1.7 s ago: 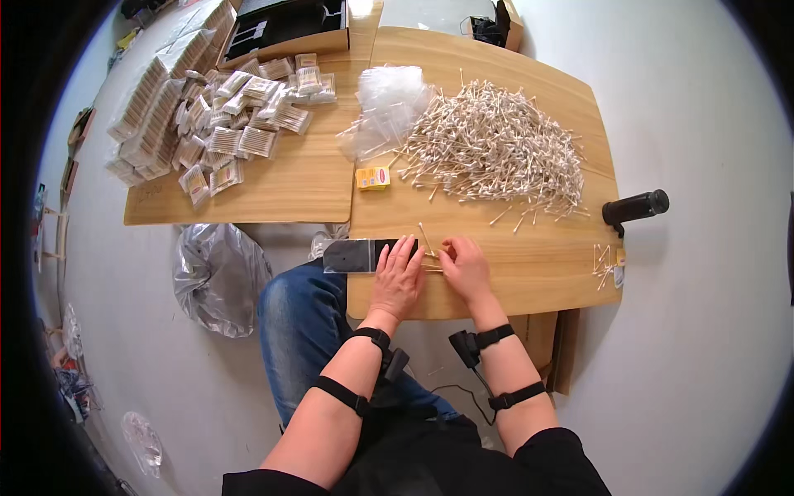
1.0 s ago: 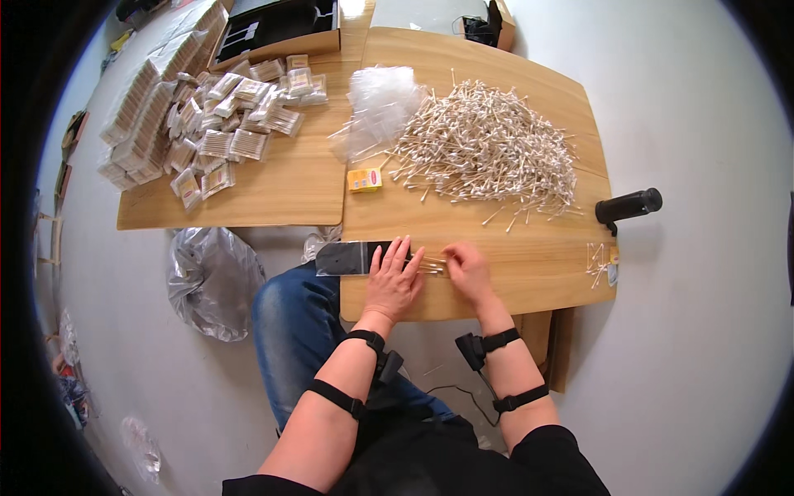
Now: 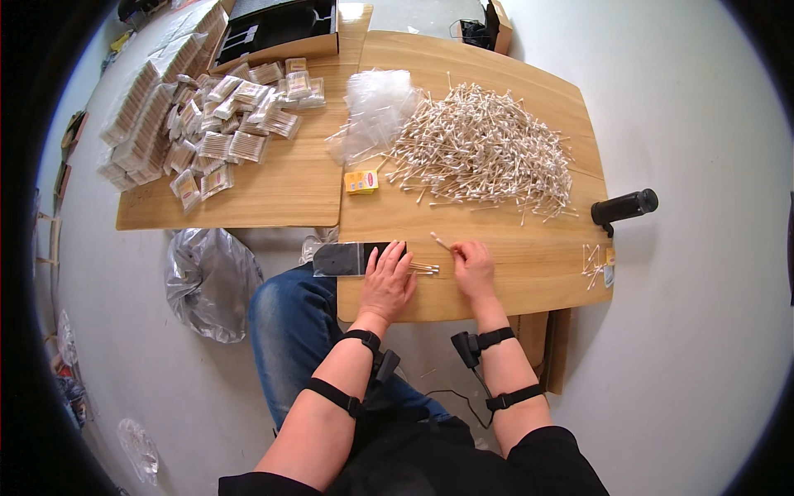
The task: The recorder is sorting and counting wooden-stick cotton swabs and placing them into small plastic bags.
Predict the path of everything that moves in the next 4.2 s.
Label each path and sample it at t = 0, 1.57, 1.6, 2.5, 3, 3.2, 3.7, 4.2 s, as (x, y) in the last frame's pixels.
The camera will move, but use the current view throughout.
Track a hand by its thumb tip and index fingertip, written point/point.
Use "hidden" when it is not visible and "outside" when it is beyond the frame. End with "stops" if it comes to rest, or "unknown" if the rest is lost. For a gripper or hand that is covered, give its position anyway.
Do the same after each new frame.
right hand: (457, 252)/(457, 247) (445, 213)/(449, 207) (443, 214)/(446, 209) (435, 238)/(440, 236) (433, 232)/(434, 226) (437, 246)/(440, 243) (427, 201)/(430, 195) (433, 214)/(443, 210)

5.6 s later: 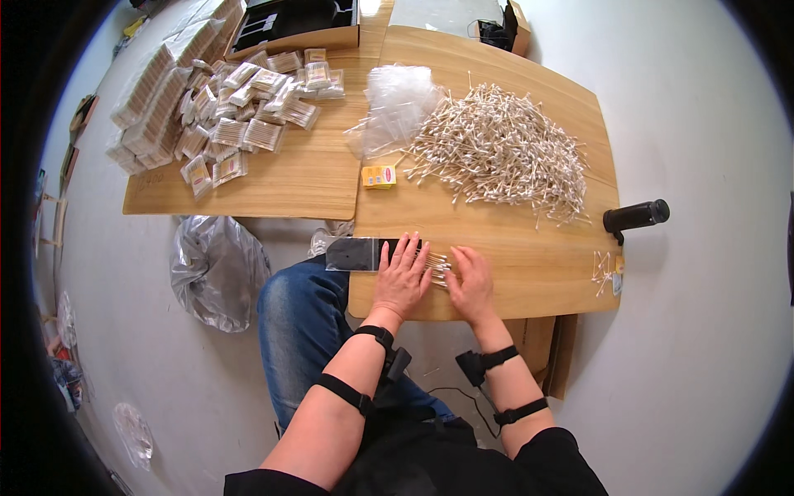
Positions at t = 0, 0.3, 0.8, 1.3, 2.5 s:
bunch of cotton swabs: (438, 269) (434, 267) (436, 264) (437, 264) (430, 255)
right hand: (448, 272)/(454, 251) (429, 293)/(443, 261) (431, 282)/(448, 255) (439, 277)/(457, 248) (431, 271)/(440, 240)

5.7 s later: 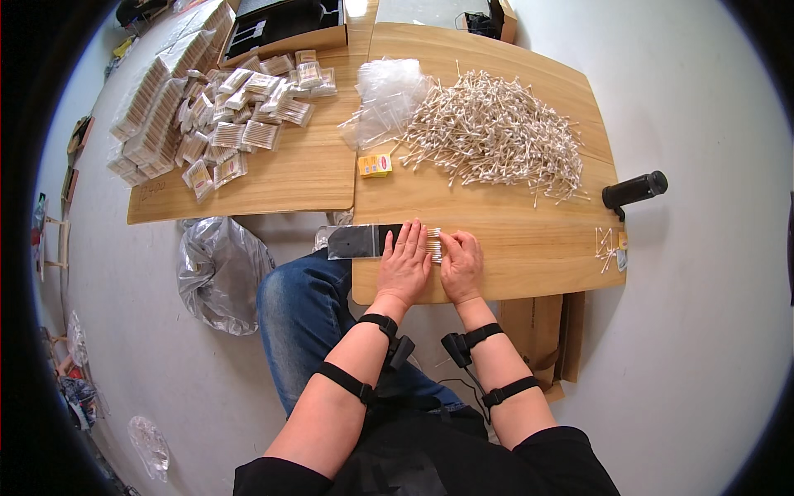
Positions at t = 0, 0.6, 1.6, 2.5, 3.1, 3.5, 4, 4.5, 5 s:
bunch of cotton swabs: (433, 246) (433, 245) (419, 245) (380, 234) (372, 238) stops
small clear plastic bag: (352, 242) (352, 242) (353, 239) (348, 228) (340, 229) (334, 230) (346, 235) stops
right hand: (448, 253)/(443, 237) (445, 248)/(442, 234) (433, 257)/(438, 226) (393, 245)/(390, 215) (372, 238)/(369, 213) (382, 243)/(379, 215) (393, 246)/(392, 216) (396, 246)/(397, 216) (388, 254)/(399, 220)

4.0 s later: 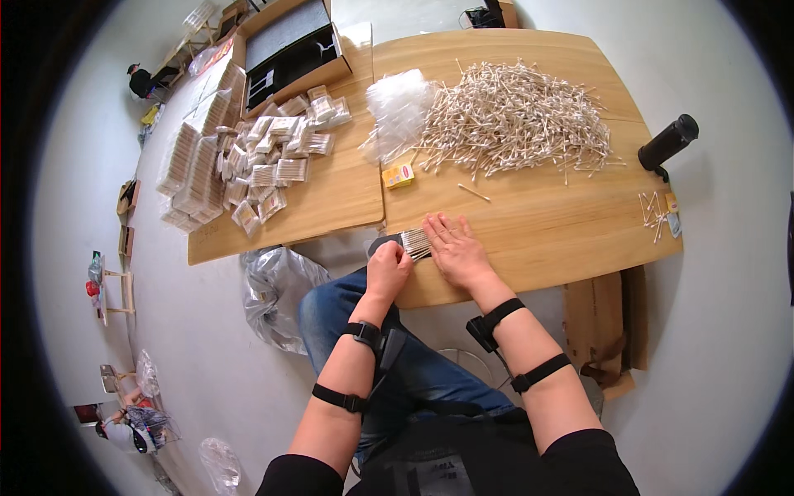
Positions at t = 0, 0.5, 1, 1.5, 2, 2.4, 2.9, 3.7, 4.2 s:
single cotton swab: (474, 192) (474, 192) (474, 192) (474, 192) (474, 192) (469, 203) (478, 238) (474, 242) (475, 245)
left hand: (405, 252)/(401, 256) (410, 253)/(405, 257) (395, 240)/(388, 236) (388, 236)/(384, 237) (383, 235)/(378, 232) (461, 254)/(455, 231) (471, 259)/(467, 233) (465, 256)/(464, 240) (466, 257)/(460, 226)
right hand: (432, 250)/(427, 221) (435, 250)/(432, 221) (428, 258)/(433, 224) (415, 264)/(431, 224) (451, 234)/(460, 206) (483, 208)/(487, 203) (474, 200)/(479, 190) (490, 223)/(488, 220) (485, 218)/(484, 218)

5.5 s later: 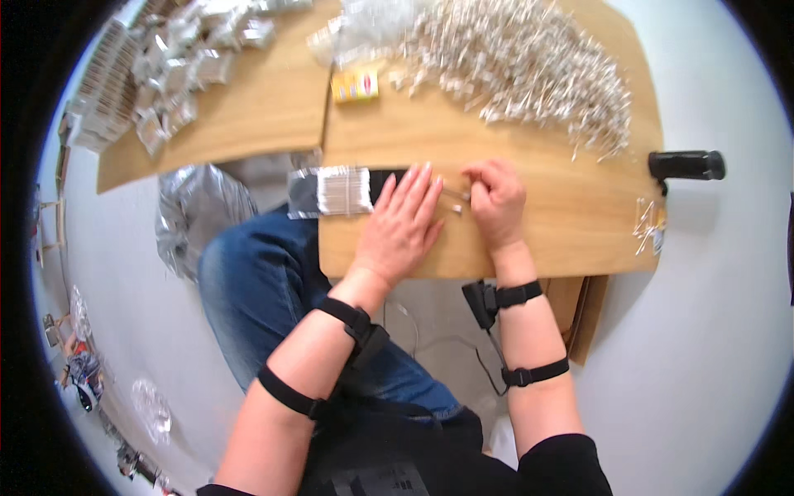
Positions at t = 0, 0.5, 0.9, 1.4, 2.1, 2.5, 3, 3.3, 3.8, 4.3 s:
right hand: (479, 180)/(469, 177) (455, 207)/(480, 171) (452, 209)/(463, 175) (450, 214)/(454, 179) (472, 218)/(475, 192) (474, 207)/(479, 180) (484, 158)/(496, 136) (514, 197)/(520, 179) (481, 134)/(488, 116) (487, 193)/(490, 183)

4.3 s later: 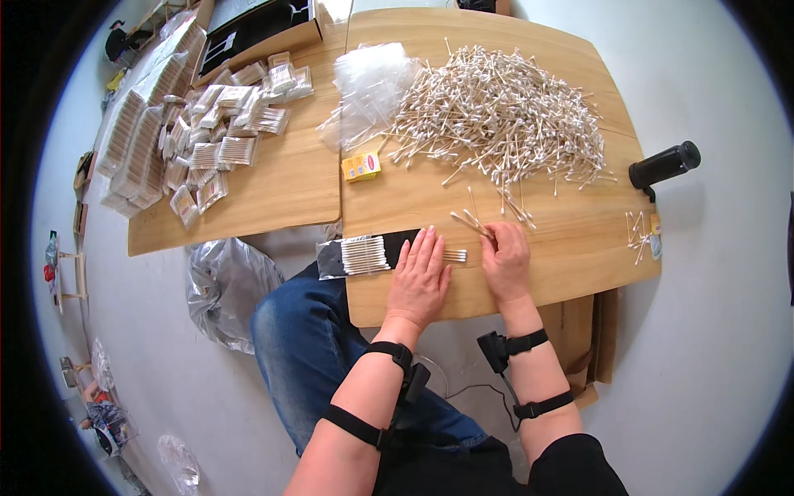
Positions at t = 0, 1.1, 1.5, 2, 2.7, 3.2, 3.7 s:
right hand: (485, 238)/(486, 230) (473, 231)/(477, 223) (468, 239)/(467, 238) (500, 212)/(509, 210) (526, 222)/(532, 218) (501, 220)/(509, 213) (505, 222)/(512, 219)

